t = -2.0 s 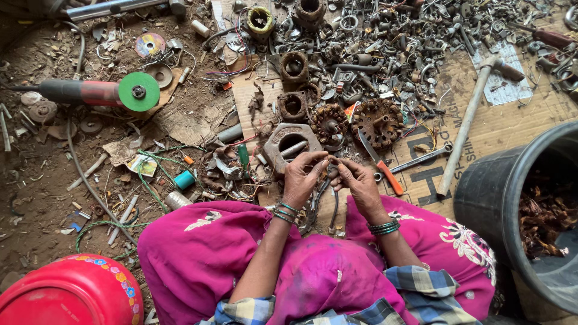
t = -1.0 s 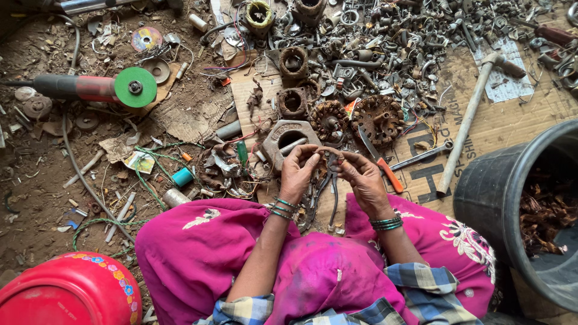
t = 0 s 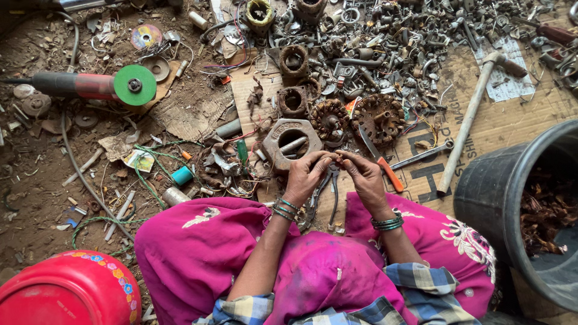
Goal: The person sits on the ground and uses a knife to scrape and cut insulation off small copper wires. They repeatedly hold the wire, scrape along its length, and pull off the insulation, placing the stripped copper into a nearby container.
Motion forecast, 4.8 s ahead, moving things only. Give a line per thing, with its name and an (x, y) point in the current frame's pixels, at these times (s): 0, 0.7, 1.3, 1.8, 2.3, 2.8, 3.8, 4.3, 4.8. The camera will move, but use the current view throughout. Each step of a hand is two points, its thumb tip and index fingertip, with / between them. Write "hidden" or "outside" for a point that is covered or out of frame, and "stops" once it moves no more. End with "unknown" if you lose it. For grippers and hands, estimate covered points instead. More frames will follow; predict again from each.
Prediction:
orange-handled knife: (380, 161) (380, 161) (379, 157) (368, 152) (354, 157) (363, 163) (346, 167) (343, 167) (351, 167)
small dark copper wire coil: (335, 160) (336, 167) (321, 160) (314, 160) (329, 171) (334, 162) (328, 159) (329, 162) (330, 163)
left hand: (329, 160)/(332, 154) (333, 167)/(332, 158) (312, 150)/(320, 151) (306, 152)/(320, 152) (316, 153)/(336, 162) (321, 156)/(325, 151) (324, 160)/(327, 153) (322, 161)/(325, 157) (327, 163)/(325, 161)
right hand: (344, 163)/(339, 153) (346, 160)/(340, 161) (381, 166)/(386, 159) (369, 153)/(365, 151) (340, 162)/(338, 158) (342, 162)/(348, 157) (334, 169)/(330, 170) (330, 172)/(326, 169) (344, 166)/(334, 172)

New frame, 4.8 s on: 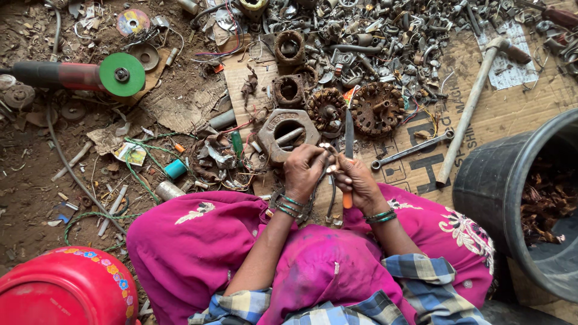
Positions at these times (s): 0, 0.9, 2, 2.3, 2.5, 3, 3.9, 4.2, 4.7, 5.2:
orange-handled knife: (349, 159) (342, 159) (351, 158) (349, 159) (349, 161) (350, 166) (358, 154) (364, 152) (334, 150) (327, 155)
small dark copper wire coil: (328, 154) (326, 155) (327, 150) (328, 150) (328, 151) (324, 152) (331, 166) (334, 159) (303, 146) (306, 146)
left hand: (324, 154)/(323, 152) (325, 153)/(323, 148) (318, 147)/(323, 144) (324, 152)/(327, 149) (323, 151)/(327, 149) (317, 148)/(322, 142) (317, 149)/(330, 151) (331, 156)/(334, 151) (303, 151)/(301, 139) (301, 150)/(299, 141)
right hand: (342, 157)/(332, 164) (338, 156)/(331, 163) (333, 160)/(331, 152) (329, 163)/(331, 153) (326, 162)/(329, 153) (330, 158)/(334, 147) (340, 152)/(337, 148) (346, 149)/(346, 146) (335, 158)/(334, 146) (328, 159)/(328, 156)

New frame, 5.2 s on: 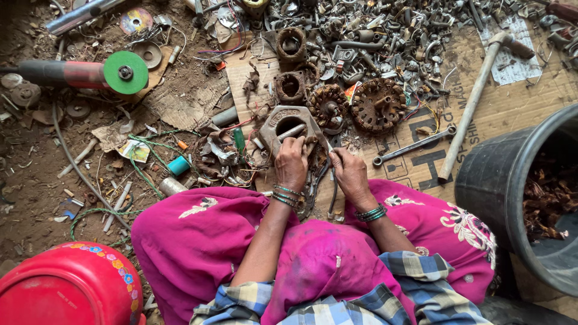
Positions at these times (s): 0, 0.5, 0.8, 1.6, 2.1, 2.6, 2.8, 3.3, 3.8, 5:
orange-handled knife: (331, 151) (339, 150) (331, 152) (327, 160) (323, 161) (329, 154) (326, 155) (329, 154) (327, 154) (341, 147)
small dark copper wire coil: (310, 143) (311, 144) (313, 146) (313, 147) (310, 147) (315, 147) (315, 148) (318, 148) (319, 149) (327, 150)
left hand: (304, 146)/(303, 137) (304, 147)/(302, 140) (305, 148)/(301, 139) (308, 145)/(307, 142) (307, 146)/(307, 143) (308, 149)/(305, 146) (306, 150)/(305, 143) (306, 150)/(306, 139) (307, 152)/(308, 136) (321, 152)/(317, 137)
right hand: (332, 155)/(331, 152) (331, 156)/(334, 145) (329, 157)/(325, 153) (328, 167)/(329, 170) (326, 168)/(325, 171) (327, 164)/(329, 156) (324, 164)/(326, 155) (326, 161)/(324, 159) (325, 159)/(326, 160) (338, 152)/(327, 156)

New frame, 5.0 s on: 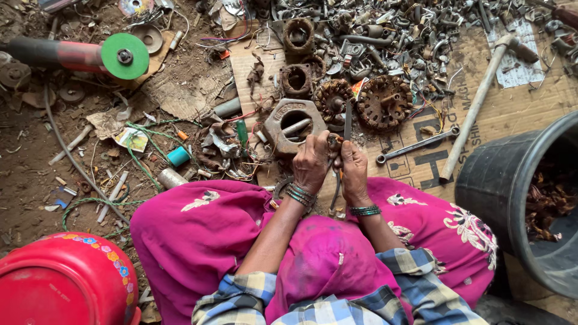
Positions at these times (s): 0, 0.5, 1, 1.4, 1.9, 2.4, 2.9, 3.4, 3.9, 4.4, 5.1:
small dark copper wire coil: (333, 144) (334, 143) (327, 150) (338, 139) (361, 129) (355, 130) (347, 131) (346, 132) (354, 135) (347, 132) (339, 143)
left hand: (327, 145)/(324, 130) (327, 139)/(326, 131) (318, 138)/(316, 140) (322, 128)/(336, 128) (344, 134)/(353, 122) (345, 141)/(347, 124) (334, 131)/(338, 129) (331, 123)/(335, 125) (339, 130)/(341, 123) (336, 128)/(338, 121) (343, 142)/(338, 130)
right hand: (344, 145)/(332, 149) (340, 143)/(337, 141) (329, 151)/(325, 151) (352, 142)/(348, 128) (376, 128)/(374, 119) (359, 132)/(360, 120) (358, 134)/(353, 127) (349, 138)/(352, 127) (355, 135)/(362, 129) (350, 134)/(355, 123) (344, 150)/(338, 154)

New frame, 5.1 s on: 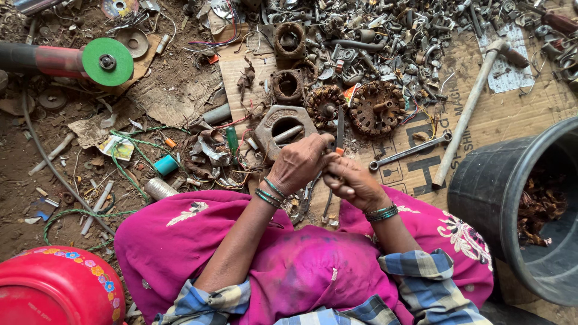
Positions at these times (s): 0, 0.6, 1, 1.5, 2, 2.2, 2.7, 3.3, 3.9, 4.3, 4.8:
small dark copper wire coil: (329, 155) (330, 152) (314, 121) hidden hidden hidden hidden hidden hidden hidden hidden
tan-wrapped copper coil ring with wire leads: hidden hidden hidden hidden hidden hidden hidden (380, 128) (340, 172) (344, 160) (324, 155)
left hand: (332, 154)/(328, 142) (327, 157)/(326, 128) (320, 134)/(315, 117) (319, 133)/(314, 120) (317, 134)/(312, 122) (317, 134)/(313, 122) (316, 132)/(312, 121) (329, 131)/(323, 116) (322, 131)/(326, 126) (333, 143)/(335, 137) (317, 129)/(320, 137)
right hand: (334, 161)/(327, 166) (342, 152)/(342, 152) (362, 125)/(366, 117) (322, 64)/(328, 62) (319, 63)/(327, 59) (322, 62)/(327, 59) (332, 54)/(333, 54) (394, 121)/(393, 109) (344, 168)/(334, 162) (344, 153)/(331, 148) (347, 154)/(341, 147)

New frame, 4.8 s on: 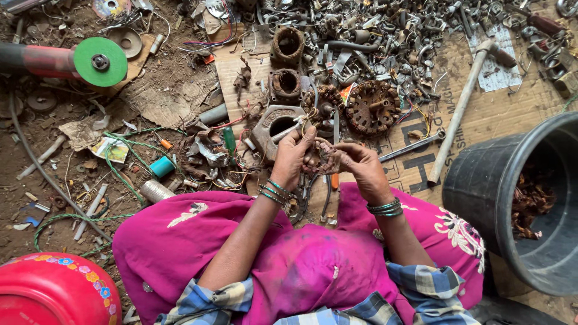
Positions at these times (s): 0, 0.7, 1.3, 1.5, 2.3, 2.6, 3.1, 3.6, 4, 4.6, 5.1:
tan-wrapped copper coil ring with wire leads: (319, 155) (315, 126) (318, 123) (323, 134) (349, 138) (357, 140) (354, 138) (353, 145) (347, 156) (331, 151) (331, 153)
left hand: (311, 129)/(314, 137) (320, 130)/(313, 115) (322, 128)/(316, 111) (320, 127)/(322, 119) (343, 153)/(346, 139) (346, 156)/(350, 143) (339, 148)/(341, 140) (343, 152)/(343, 148) (329, 143)/(336, 117) (325, 142)/(325, 130) (325, 144)/(324, 134)
right hand: (341, 153)/(336, 147) (394, 126)/(400, 101) (361, 138)/(358, 124) (359, 135)/(354, 127) (360, 136)/(347, 130) (362, 138)/(354, 126) (360, 137)/(353, 131) (351, 141)/(344, 131) (343, 150)/(333, 142) (355, 137)/(338, 140) (344, 143)/(345, 135)

